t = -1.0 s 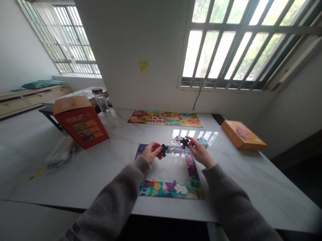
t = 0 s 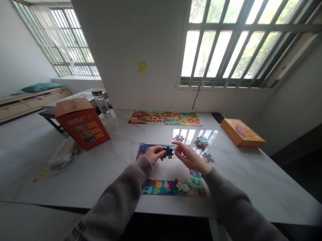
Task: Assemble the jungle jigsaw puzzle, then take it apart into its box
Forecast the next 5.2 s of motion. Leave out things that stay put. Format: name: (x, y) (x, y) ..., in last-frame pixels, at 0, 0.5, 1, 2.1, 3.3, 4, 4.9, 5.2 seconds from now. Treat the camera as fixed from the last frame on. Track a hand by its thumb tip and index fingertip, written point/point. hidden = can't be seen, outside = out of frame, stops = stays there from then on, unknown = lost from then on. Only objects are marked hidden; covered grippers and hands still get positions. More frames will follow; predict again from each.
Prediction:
blue and teal puzzle piece: (168, 153) (170, 149) (167, 153) (167, 166) (167, 166) (167, 166) (178, 166) (175, 165)
dark blue puzzle piece: (208, 158) (208, 158) (208, 158) (208, 158) (177, 166) (177, 166) (179, 168) (175, 167)
orange and blue puzzle piece: (178, 138) (178, 138) (178, 138) (178, 138) (179, 138) (176, 154) (183, 149) (183, 150)
left hand: (168, 152)/(165, 153) (167, 152)/(165, 147) (166, 151)/(166, 148) (155, 145)/(156, 144) (149, 146)/(151, 146) (163, 167)/(166, 160) (178, 175)/(177, 163) (172, 171)/(173, 161)
right hand: (176, 153)/(172, 144) (172, 149)/(177, 149) (172, 154)/(170, 150) (206, 161)/(211, 158) (180, 140)/(179, 138) (179, 158)/(175, 152) (183, 153)/(182, 146) (184, 153)/(183, 147)

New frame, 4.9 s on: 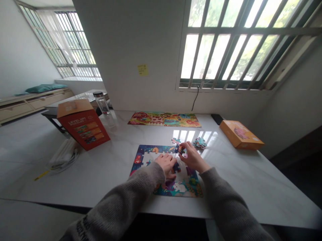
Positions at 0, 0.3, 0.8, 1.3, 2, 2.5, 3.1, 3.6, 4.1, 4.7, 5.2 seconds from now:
blue and teal puzzle piece: (176, 167) (173, 166) (153, 164) stops
dark blue puzzle piece: (177, 169) (173, 168) (153, 167) (153, 167) hidden hidden hidden hidden hidden hidden hidden
orange and blue puzzle piece: (181, 150) (181, 151) (169, 163) (170, 164) (164, 156) stops
pink and teal puzzle piece: (176, 141) (176, 141) (176, 141) (176, 141) (176, 141) (176, 141) (176, 141) (173, 139) (166, 152) stops
left hand: (175, 176)/(174, 163) (170, 172)/(171, 161) (150, 168)/(151, 164) (157, 153)/(161, 154) (160, 160)/(162, 153) (161, 159)/(162, 154) (159, 157)/(162, 154) (158, 156)/(161, 153) (161, 152)/(160, 154) (160, 150)/(157, 154) (161, 149)/(160, 149)
right hand: (181, 154)/(180, 147) (181, 154)/(180, 148) (173, 169)/(171, 166) (174, 170)/(173, 162) (167, 160)/(167, 154) (167, 160)/(163, 155) (179, 142)/(180, 139) (176, 140)/(176, 139) (169, 151)/(172, 152) (168, 153)/(167, 152) (168, 151)/(170, 151)

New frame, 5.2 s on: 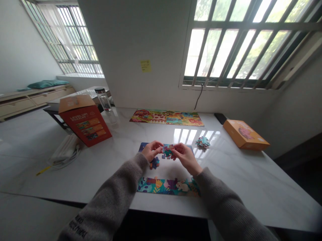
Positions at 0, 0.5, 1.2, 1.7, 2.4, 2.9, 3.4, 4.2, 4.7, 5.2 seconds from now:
pink and teal puzzle piece: (168, 151) (169, 150) (189, 149) (180, 164) (180, 165) (182, 165) (185, 165) (187, 165) (184, 164) (184, 164)
left hand: (163, 147)/(163, 147) (164, 149)/(163, 149) (162, 146)/(164, 146) (164, 149)/(166, 150) (175, 169)/(177, 161) (180, 169)/(182, 163) (184, 169)/(189, 165) (183, 169)/(190, 165) (161, 148)/(163, 147) (157, 166)/(158, 158)
right hand: (171, 149)/(173, 150) (172, 149)/(172, 147) (186, 152)/(185, 147) (183, 170)/(183, 165) (197, 162)/(194, 163) (196, 163)/(193, 160) (195, 163)/(192, 162) (195, 166)/(191, 167) (195, 165)/(191, 167) (199, 158)/(195, 157)

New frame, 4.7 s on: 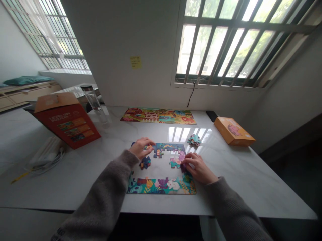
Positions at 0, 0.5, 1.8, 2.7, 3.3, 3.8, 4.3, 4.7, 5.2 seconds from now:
teal puzzle piece: (194, 139) (194, 139) (163, 152) (162, 154) (160, 157) (159, 157) (157, 161) (170, 156) (176, 172)
left hand: (152, 148)/(154, 146) (148, 165)/(149, 157) (159, 160)/(159, 147) (158, 153)/(157, 155) (156, 151)/(155, 154) (157, 152)/(155, 156) (159, 154)/(158, 157) (156, 149)/(157, 150) (155, 151)/(157, 152)
right hand: (186, 164)/(182, 165) (190, 156)/(186, 155) (168, 158)/(165, 151) (164, 160)/(163, 149) (163, 164)/(161, 154) (163, 164)/(160, 153) (162, 167)/(158, 155) (175, 162)/(173, 154) (182, 178)/(179, 173)

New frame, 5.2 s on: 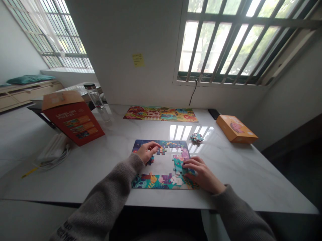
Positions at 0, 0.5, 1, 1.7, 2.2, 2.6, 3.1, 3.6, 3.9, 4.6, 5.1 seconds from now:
teal green puzzle piece: (196, 137) (196, 137) (196, 137) (196, 137) (196, 137) (196, 137) (198, 137) (182, 145) (174, 151) (174, 149) (175, 157)
left hand: (158, 148)/(160, 149) (159, 149)/(161, 150) (178, 167)/(181, 167) (180, 173)/(181, 172) (174, 157)/(176, 158) (170, 153)/(172, 153) (171, 154)/(174, 155) (168, 149)/(170, 147) (168, 147)/(168, 148) (170, 149)/(166, 153) (170, 161)/(173, 154)
right hand: (185, 174)/(183, 168) (185, 175)/(182, 170) (196, 170)/(187, 173) (194, 174)/(186, 175) (202, 149)/(197, 146) (196, 135)/(198, 131) (197, 139)/(198, 134) (183, 149)/(181, 137) (178, 158)/(172, 146) (177, 155)/(174, 145) (181, 161)/(178, 152)

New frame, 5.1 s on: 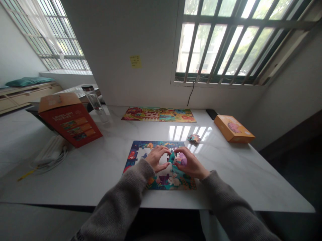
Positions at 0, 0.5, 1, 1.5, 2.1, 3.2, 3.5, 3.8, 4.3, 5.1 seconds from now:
teal green puzzle piece: (172, 157) (168, 168) (159, 166) (158, 168) stops
orange patterned puzzle piece: (194, 137) (194, 137) (194, 137) (194, 137) (194, 137) (194, 137) (194, 137) (194, 138) (196, 138) (165, 150)
left hand: (168, 162)/(170, 155) (164, 175)/(168, 171) (155, 172)/(157, 167) (154, 176)/(156, 172) (153, 175)/(156, 173) (156, 177)/(159, 177) (157, 177)/(159, 177) (157, 177)/(158, 175) (156, 174)/(159, 170) (162, 148)/(160, 152)
right hand: (177, 162)/(174, 152) (179, 159)/(175, 159) (178, 158)/(174, 160) (178, 161)/(173, 162) (168, 182)/(160, 181) (169, 184)/(159, 179) (188, 151)/(183, 148) (196, 139)/(193, 136) (194, 139)/(196, 136) (164, 156)/(163, 146)

